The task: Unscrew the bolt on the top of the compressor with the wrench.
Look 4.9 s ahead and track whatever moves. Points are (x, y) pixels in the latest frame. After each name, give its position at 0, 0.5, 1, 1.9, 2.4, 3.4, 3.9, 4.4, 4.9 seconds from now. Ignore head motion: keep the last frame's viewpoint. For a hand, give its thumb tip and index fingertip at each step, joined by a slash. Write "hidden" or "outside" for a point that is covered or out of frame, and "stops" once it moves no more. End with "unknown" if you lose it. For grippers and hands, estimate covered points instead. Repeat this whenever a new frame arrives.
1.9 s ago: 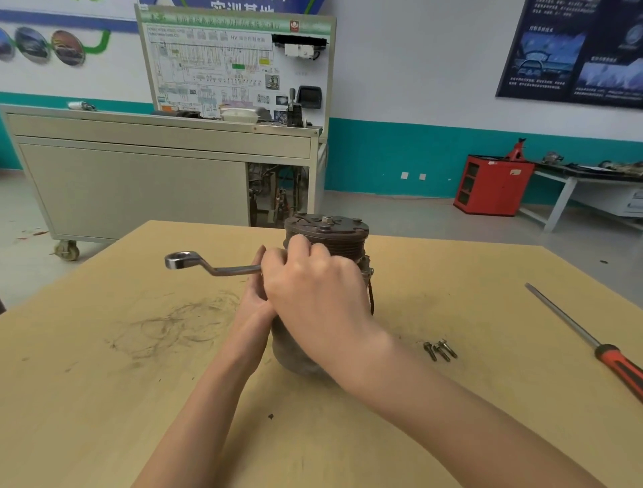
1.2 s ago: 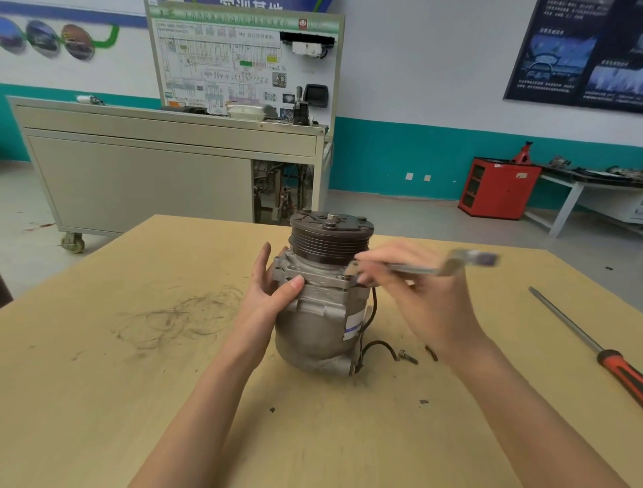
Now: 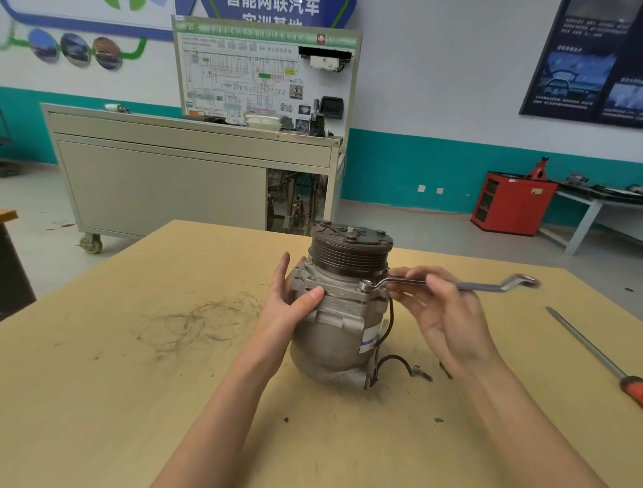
silver offset ring wrench: (447, 285) (436, 250) (325, 260) (432, 279) (372, 230) (459, 240) (317, 277) (442, 271) (362, 228)
right hand: (418, 272)/(401, 273) (398, 247)/(385, 255) (339, 271)/(353, 268) (414, 274)/(405, 270) (349, 244)/(366, 255) (444, 231)/(413, 248) (328, 273)/(347, 280) (417, 264)/(395, 267) (327, 236)/(350, 247)

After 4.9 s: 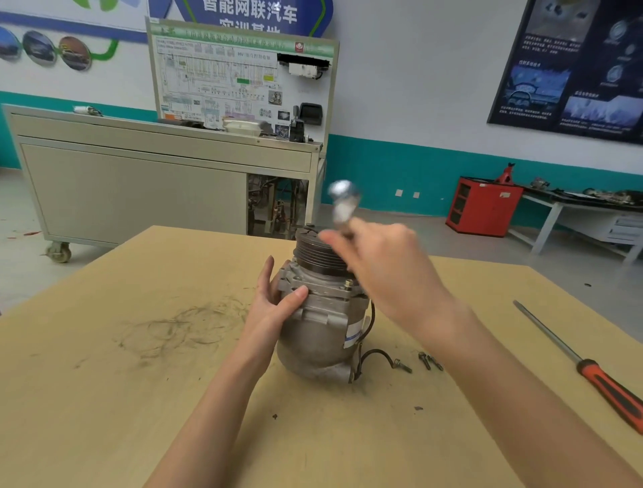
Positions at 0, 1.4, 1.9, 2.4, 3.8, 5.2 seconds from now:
silver offset ring wrench: (344, 229) (421, 245) (313, 241) (426, 270) (400, 266) (408, 253)
right hand: (312, 237)/(333, 247) (430, 226)/(398, 242) (303, 253)/(331, 257) (407, 249)/(382, 271) (394, 257)/(379, 265) (406, 241)/(385, 252)

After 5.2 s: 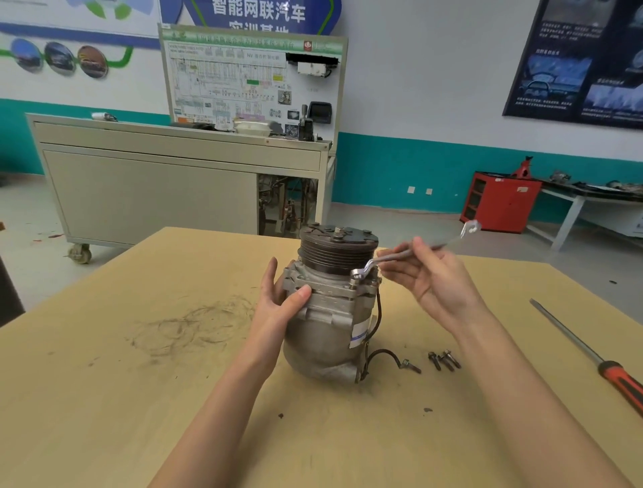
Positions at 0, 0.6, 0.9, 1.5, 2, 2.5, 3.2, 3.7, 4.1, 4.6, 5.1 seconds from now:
silver offset ring wrench: (414, 252) (281, 283) (432, 277) (401, 203) (283, 269) (400, 265) (358, 259) (446, 308) (429, 326) (458, 244) (313, 279)
hex-head metal bolt: (354, 282) (353, 282) (353, 282) (350, 281) (351, 282) (352, 282) (404, 319) (435, 340) (425, 348) (410, 359) (410, 359)
left hand: (316, 292)/(279, 252) (313, 292)/(287, 261) (317, 293)/(279, 254) (314, 291)/(278, 252) (311, 293)/(295, 265) (314, 293)/(279, 253) (314, 291)/(277, 252) (315, 290)/(280, 250) (309, 274)/(278, 236) (343, 298)/(287, 229) (330, 302)/(290, 240)
right hand: (411, 239)/(391, 250) (312, 272)/(309, 289) (395, 258)/(376, 273) (370, 197)/(371, 228) (302, 274)/(311, 271) (390, 253)/(387, 264) (337, 271)/(358, 277) (426, 327)/(437, 334) (418, 339)/(430, 339) (441, 245)/(428, 263) (325, 274)/(329, 280)

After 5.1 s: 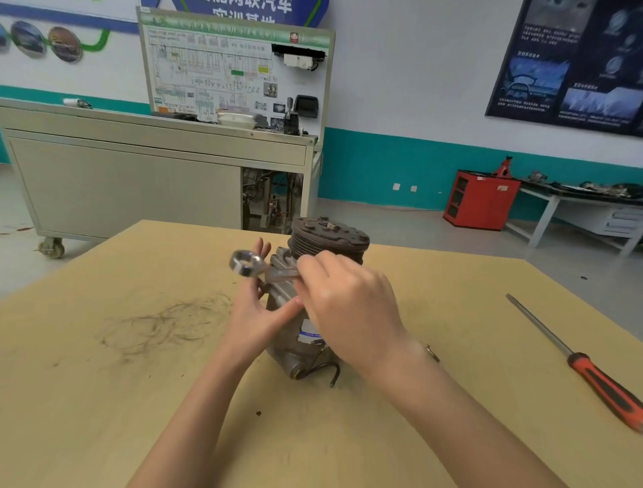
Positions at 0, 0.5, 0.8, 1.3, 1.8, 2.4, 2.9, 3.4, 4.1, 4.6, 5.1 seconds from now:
silver offset ring wrench: (291, 274) (264, 290) (411, 289) (375, 230) (259, 298) (406, 277) (342, 233) (278, 288) (398, 257) (273, 249) (370, 304)
right hand: (304, 269)/(308, 275) (283, 276)/(287, 281) (380, 277)/(359, 281) (348, 238)/(350, 238) (301, 286)/(291, 292) (391, 269)/(373, 270) (319, 240)/(327, 248) (300, 285)/(304, 285) (386, 250)/(368, 257) (275, 257)/(285, 245) (330, 286)/(328, 289)

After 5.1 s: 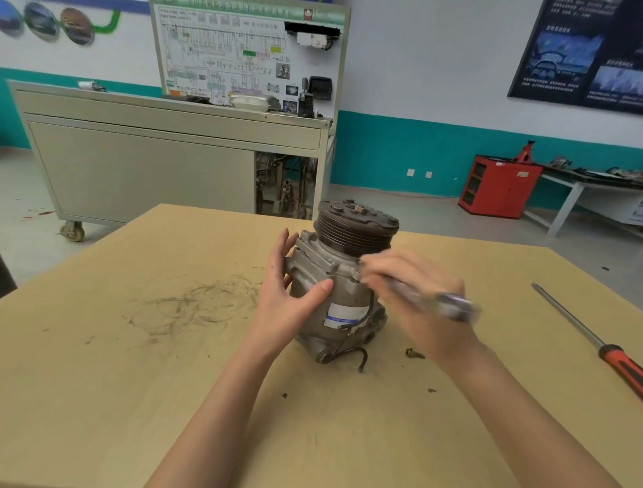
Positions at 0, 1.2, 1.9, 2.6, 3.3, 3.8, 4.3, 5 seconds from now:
silver offset ring wrench: (404, 289) (293, 243) (419, 252) (313, 218) (436, 263) (438, 191) (282, 256) (448, 248)
left hand: (332, 280)/(287, 225) (334, 282)/(294, 228) (330, 281)/(288, 226) (332, 280)/(291, 229) (330, 281)/(289, 226) (330, 281)/(291, 227) (320, 277)/(298, 252) (332, 281)/(292, 228)
right hand: (362, 270)/(358, 273) (314, 252)/(321, 245) (403, 245)/(391, 237) (326, 247)/(346, 241) (415, 251)/(406, 258) (409, 172)/(404, 219) (310, 271)/(319, 281) (419, 244)/(400, 244)

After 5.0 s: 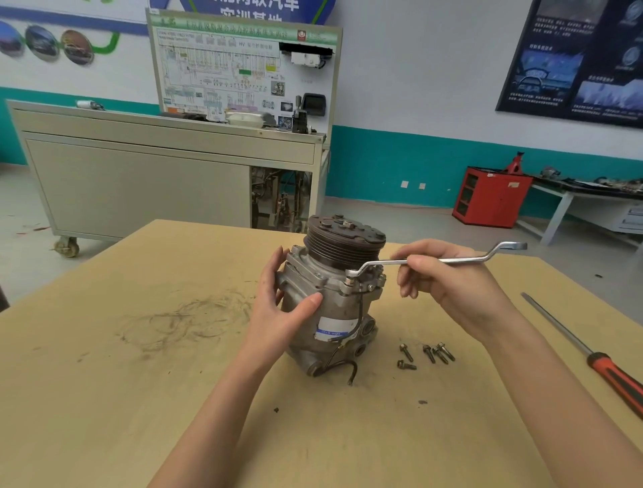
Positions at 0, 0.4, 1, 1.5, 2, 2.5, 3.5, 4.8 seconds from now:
silver offset ring wrench: (432, 262) (367, 232) (306, 276) (417, 274) (413, 250) (387, 283) (429, 300) (424, 287)
right hand: (405, 258)/(385, 258) (330, 245)/(345, 251) (336, 259)/(333, 281) (405, 264)/(388, 265) (373, 246)/(372, 248) (357, 270)/(359, 271) (384, 275)/(378, 269) (383, 273)/(374, 265)

